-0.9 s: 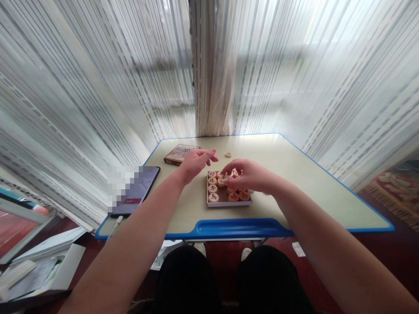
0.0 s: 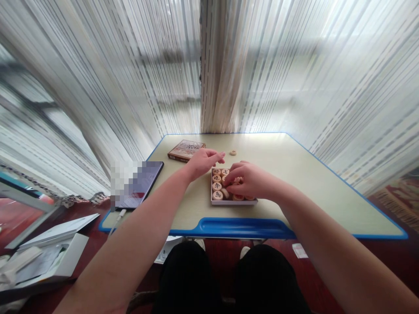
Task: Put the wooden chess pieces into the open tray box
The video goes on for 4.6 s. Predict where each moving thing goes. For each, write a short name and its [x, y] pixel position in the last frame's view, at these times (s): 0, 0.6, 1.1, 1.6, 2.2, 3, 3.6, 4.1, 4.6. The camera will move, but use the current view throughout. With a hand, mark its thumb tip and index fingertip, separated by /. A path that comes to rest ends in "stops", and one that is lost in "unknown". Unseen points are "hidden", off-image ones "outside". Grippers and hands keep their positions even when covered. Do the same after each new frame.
right hand: [231, 186]/[224, 187] [228, 194]/[223, 194] [229, 192]/[231, 195] [228, 193]/[224, 195] [229, 188]/[226, 186] [230, 189]/[225, 195] [229, 192]/[229, 196] [228, 190]/[228, 193] [227, 191]/[225, 193]

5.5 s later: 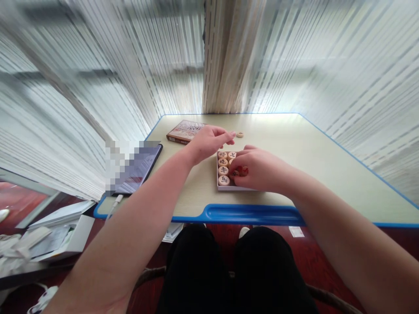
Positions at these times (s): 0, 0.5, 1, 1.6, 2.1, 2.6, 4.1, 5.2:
left hand: [239, 133]/[234, 144] [236, 134]/[231, 145] [228, 138]/[221, 147] [221, 134]/[218, 146] [221, 133]/[217, 147] [226, 135]/[223, 147] [232, 133]/[225, 145] [231, 133]/[225, 143]
right hand: [236, 177]/[233, 179] [237, 175]/[239, 179] [248, 158]/[239, 161] [265, 172]/[260, 165] [258, 154]/[254, 150] [250, 138]/[249, 141] [233, 174]/[234, 168] [261, 146]/[254, 145]

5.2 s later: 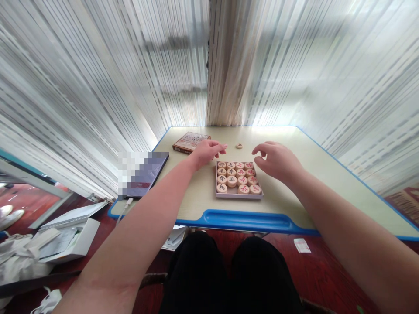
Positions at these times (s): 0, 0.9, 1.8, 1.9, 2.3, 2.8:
left hand: [230, 146]/[225, 154] [233, 150]/[229, 156] [240, 156]/[240, 155] [240, 156]/[240, 157] [242, 156]/[238, 159] [242, 154]/[238, 159]
right hand: [257, 158]/[251, 157] [252, 158]/[253, 156] [242, 161]/[240, 152] stops

